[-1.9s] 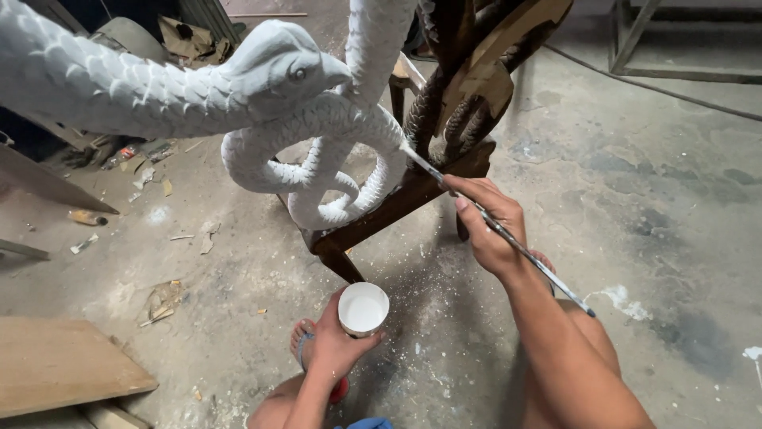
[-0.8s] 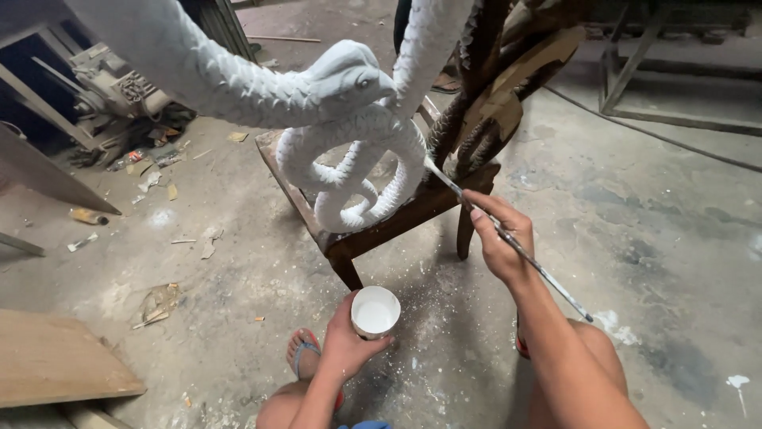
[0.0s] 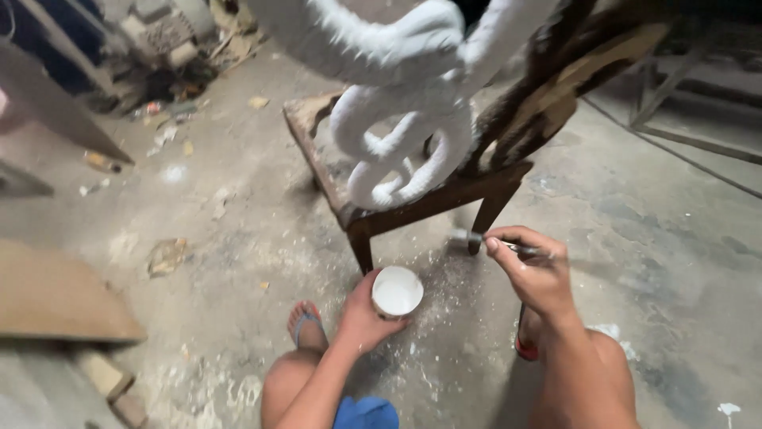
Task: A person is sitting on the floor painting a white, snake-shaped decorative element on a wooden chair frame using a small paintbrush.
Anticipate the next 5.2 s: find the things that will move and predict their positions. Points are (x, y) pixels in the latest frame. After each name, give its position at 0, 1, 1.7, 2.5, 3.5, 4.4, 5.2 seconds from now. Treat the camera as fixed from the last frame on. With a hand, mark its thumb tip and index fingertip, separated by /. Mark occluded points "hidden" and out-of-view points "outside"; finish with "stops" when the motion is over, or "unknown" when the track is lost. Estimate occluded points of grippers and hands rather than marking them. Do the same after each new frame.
long thin paintbrush: (514, 248) (515, 242) (490, 253) (491, 245) (493, 249) (483, 245) (498, 254)
right hand: (488, 242)/(486, 241) (474, 249)/(471, 260) (476, 242)/(476, 215) (474, 228)/(472, 202) (478, 229)/(479, 204) (467, 226)/(470, 198) (477, 221)/(474, 202)

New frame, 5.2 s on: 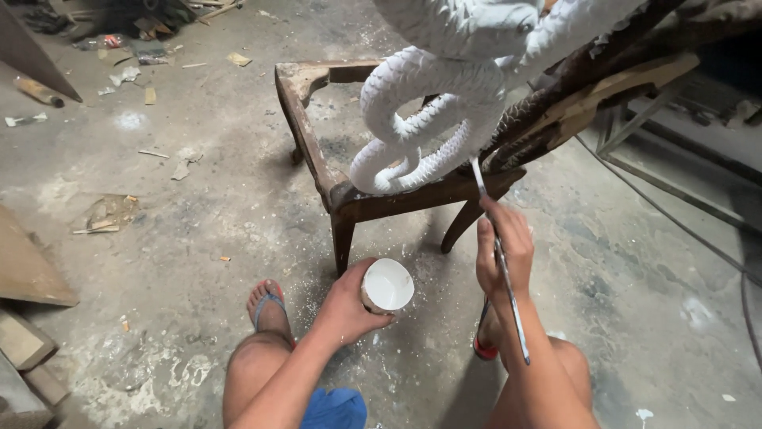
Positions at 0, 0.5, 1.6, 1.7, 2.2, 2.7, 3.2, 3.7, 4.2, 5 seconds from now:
long thin paintbrush: (500, 255) (497, 243) (487, 250) (464, 263) (529, 260) (540, 234) (553, 235) (612, 221) (629, 205) (649, 185)
right hand: (484, 219)/(483, 199) (481, 219)/(483, 194) (421, 269)/(420, 272) (405, 281)/(405, 281) (480, 257)/(477, 265) (521, 215)/(527, 191) (521, 194)/(523, 173) (567, 178)/(560, 160) (578, 171)/(572, 151) (604, 146)/(580, 142)

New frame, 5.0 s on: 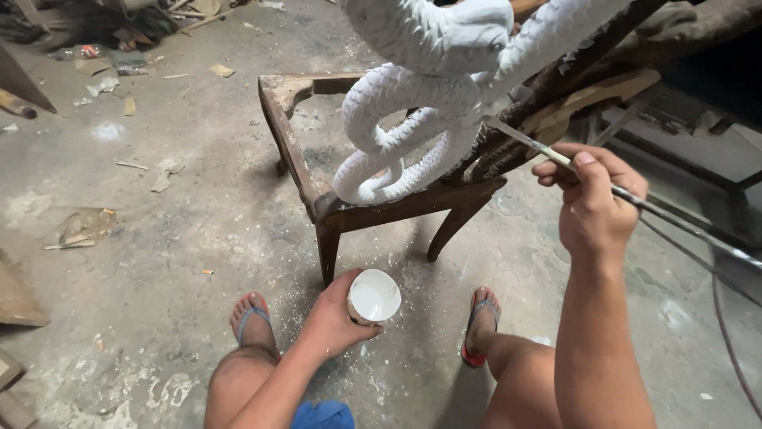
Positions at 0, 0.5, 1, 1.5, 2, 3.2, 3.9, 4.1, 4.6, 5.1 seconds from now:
long thin paintbrush: (619, 192) (591, 205) (590, 213) (537, 209) (578, 226) (458, 255) (501, 253) (497, 262) (506, 249) (473, 253)
right hand: (577, 155)/(554, 152) (556, 170)/(535, 163) (562, 172)/(542, 159) (523, 187)/(515, 174) (542, 168)/(524, 156) (401, 273)/(398, 276) (451, 259)/(450, 265) (468, 255)/(460, 256) (488, 215)/(487, 186) (457, 223)/(456, 197)

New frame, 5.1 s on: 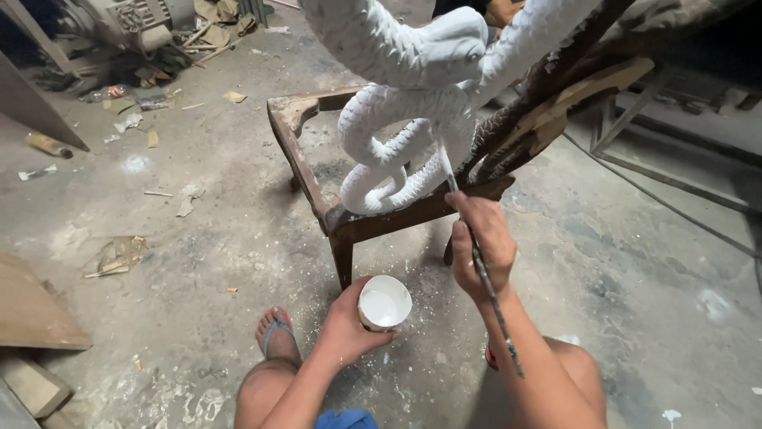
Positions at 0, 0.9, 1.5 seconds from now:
long thin paintbrush: (476, 253) (478, 261) (493, 260)
right hand: (457, 224)/(455, 199) (465, 226)/(467, 200) (478, 223)/(478, 197)

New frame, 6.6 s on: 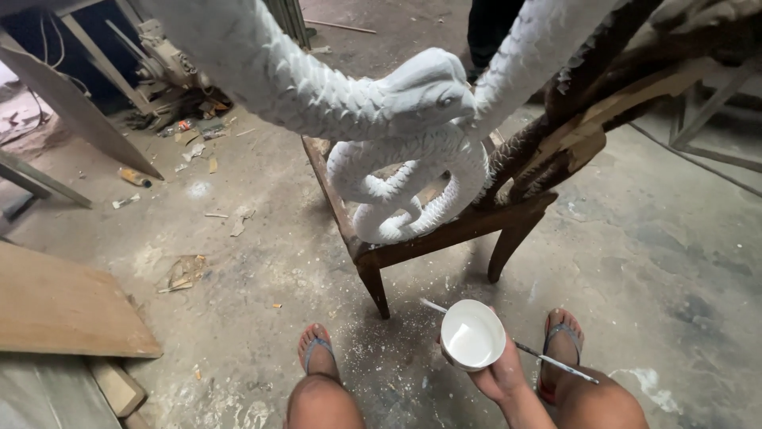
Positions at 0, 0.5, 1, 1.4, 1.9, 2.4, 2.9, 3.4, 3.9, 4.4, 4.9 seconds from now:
long thin paintbrush: (512, 342) (517, 344) (521, 343) (513, 341) (511, 354) (550, 317) (492, 295) (533, 278) (543, 289) (691, 200) (710, 195)
paper cup of white paint: (473, 335) (477, 335) (481, 334) (472, 333) (452, 341) (390, 327) (399, 333) (393, 329) (395, 327) (387, 324) (386, 322)
right hand: (493, 310)/(459, 310) (497, 310)/(465, 308) (499, 311)/(465, 309) (488, 311)/(458, 305) (470, 319)/(446, 320) (477, 304)/(472, 309) (420, 309)/(428, 323) (467, 279)/(468, 298) (482, 297)/(477, 302) (598, 158)/(583, 164) (548, 140)/(535, 143)

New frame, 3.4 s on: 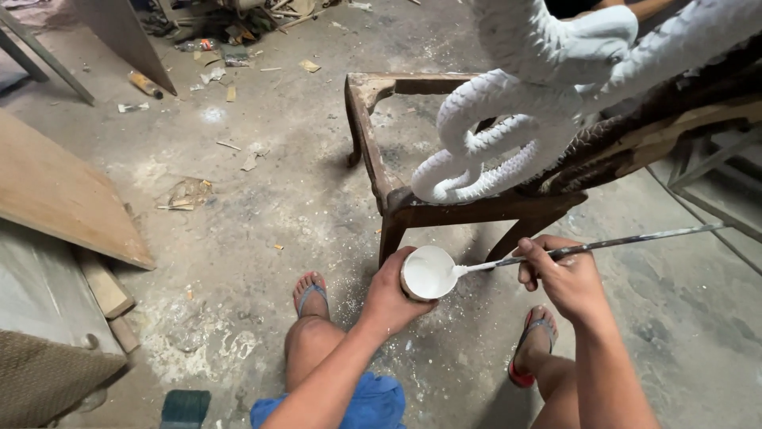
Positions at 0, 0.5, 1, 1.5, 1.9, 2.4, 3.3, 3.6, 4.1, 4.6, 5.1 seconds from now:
long thin paintbrush: (586, 248) (584, 262) outside outside outside outside outside outside outside (758, 226) (737, 252)
right hand: (520, 239)/(514, 257) (525, 259)/(516, 265) (714, 141)/(693, 145) (686, 111)/(665, 113) (679, 121)/(657, 121) (698, 112)/(681, 115) (718, 90)/(678, 124) (707, 81)/(667, 112) (713, 90)/(675, 114) (646, 146)/(627, 143) (638, 150)/(629, 142)

